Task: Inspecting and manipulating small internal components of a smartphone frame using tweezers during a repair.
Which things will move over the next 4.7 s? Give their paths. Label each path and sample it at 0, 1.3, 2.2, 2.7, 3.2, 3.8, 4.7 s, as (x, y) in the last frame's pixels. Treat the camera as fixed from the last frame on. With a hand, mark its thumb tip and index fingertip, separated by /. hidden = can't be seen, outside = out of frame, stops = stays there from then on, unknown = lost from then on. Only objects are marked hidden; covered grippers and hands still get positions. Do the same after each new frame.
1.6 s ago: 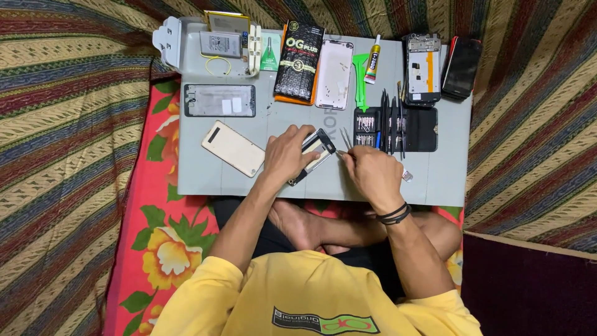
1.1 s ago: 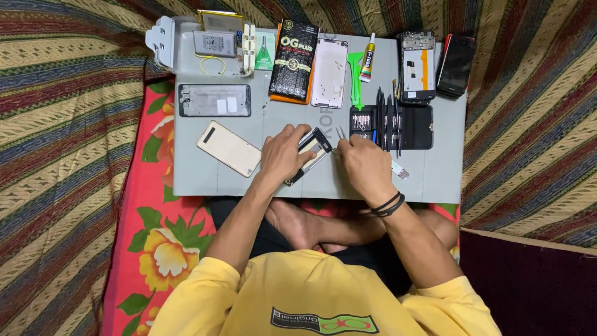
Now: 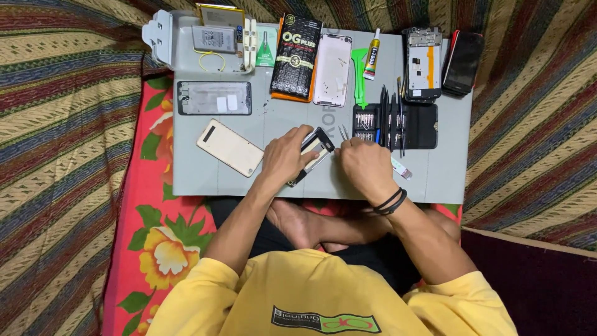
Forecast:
thin metal precision screwdriver: (339, 151) (339, 150) (339, 151) (339, 151) (340, 149) (338, 149) (352, 103)
right hand: (342, 148)/(350, 153) (348, 146)/(351, 151) (347, 148)/(348, 151) (346, 150)/(348, 152) (346, 148)/(347, 147) (344, 146)/(344, 149) (352, 108)/(349, 100)

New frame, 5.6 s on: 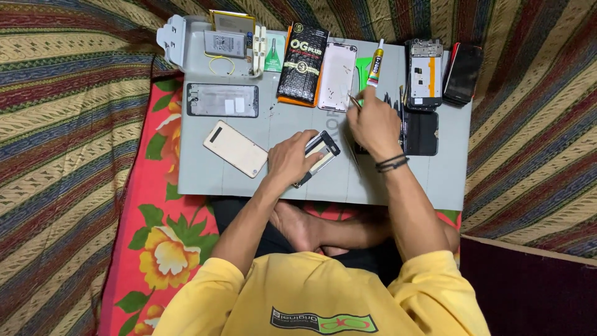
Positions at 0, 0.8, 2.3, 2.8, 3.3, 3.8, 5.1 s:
thin metal precision screwdriver: (357, 104) (352, 161) (342, 157) stops
right hand: (357, 107)/(360, 99) (351, 163)/(353, 163) (346, 155)/(355, 161) (347, 153)/(352, 158) (348, 151)/(346, 154) (351, 154)/(353, 159) (344, 156)/(350, 159)

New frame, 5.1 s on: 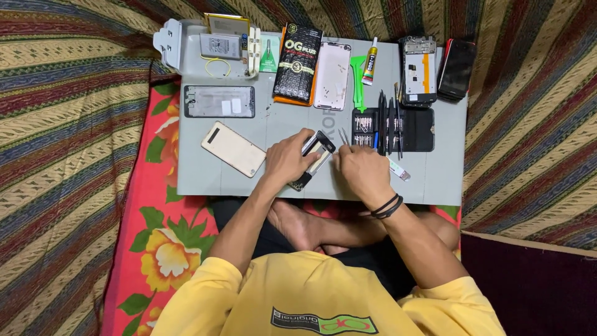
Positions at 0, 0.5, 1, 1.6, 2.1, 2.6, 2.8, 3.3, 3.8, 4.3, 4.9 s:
black and silver smartphone frame: (311, 159) (311, 159) (311, 160) (311, 159) (311, 160) (311, 157) (315, 161) (320, 163) (319, 168) (332, 164) (337, 164)
thin metal precision screwdriver: (338, 155) (342, 156) (351, 114) (332, 91) (365, 110) (370, 152) (370, 151) (369, 151) (379, 168) stops
left hand: (314, 155)/(312, 137) (314, 155)/(312, 137) (314, 156)/(312, 137) (315, 156)/(311, 136) (314, 155)/(312, 136) (315, 145)/(313, 144) (316, 148)/(320, 146) (319, 147)/(322, 145) (320, 149)/(323, 148) (332, 162)/(334, 164) (332, 168)/(350, 156)
right hand: (341, 154)/(347, 157) (348, 155)/(341, 157) (349, 117)/(346, 108) (340, 99)/(335, 93) (362, 118)/(360, 110) (361, 156)/(364, 144) (360, 156)/(365, 145) (358, 158)/(364, 151) (363, 151)/(367, 147) (350, 155)/(359, 141) (353, 159)/(361, 153)

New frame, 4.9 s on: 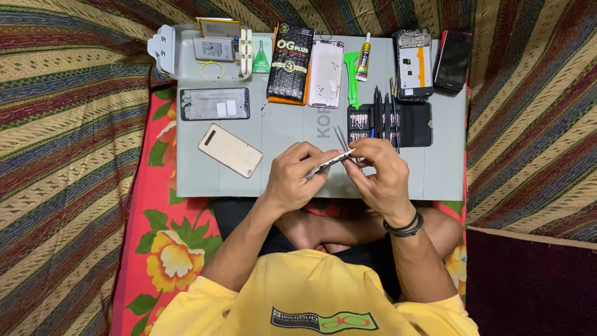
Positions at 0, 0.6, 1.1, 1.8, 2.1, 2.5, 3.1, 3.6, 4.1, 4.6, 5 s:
black and silver smartphone frame: (328, 163) (332, 166) (332, 166) (329, 167) (328, 165) (328, 162) (329, 166) (324, 164) (324, 172) (327, 171) (330, 176)
left hand: (324, 167)/(341, 154) (331, 164)/(344, 155) (329, 163)/(341, 156) (329, 165)/(340, 157) (330, 164)/(339, 158) (327, 167)/(336, 155) (326, 166)/(327, 151) (323, 163)/(329, 157) (328, 172)/(332, 166) (328, 170)/(335, 164) (324, 177)/(330, 161)
right hand: (345, 157)/(352, 151) (346, 158)/(352, 155) (344, 157)/(351, 156) (343, 159)/(349, 157) (342, 159)/(350, 156) (343, 163)/(352, 158) (345, 169)/(351, 169) (330, 170)/(337, 159) (333, 167)/(344, 162) (338, 164)/(345, 164) (342, 158)/(351, 148)

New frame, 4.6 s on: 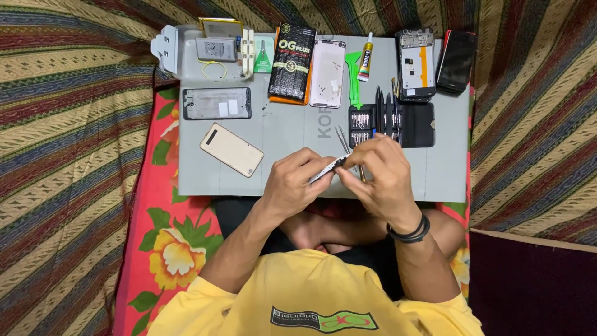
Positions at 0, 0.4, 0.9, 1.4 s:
black and silver smartphone frame: (327, 170) (331, 175) (328, 175) (339, 155)
left hand: (329, 169)/(335, 164) (325, 176)/(331, 161) (315, 178)/(321, 160) (303, 167)/(303, 130)
right hand: (338, 163)/(346, 163) (343, 158)/(352, 147) (343, 150)/(348, 136) (377, 144)/(377, 129)

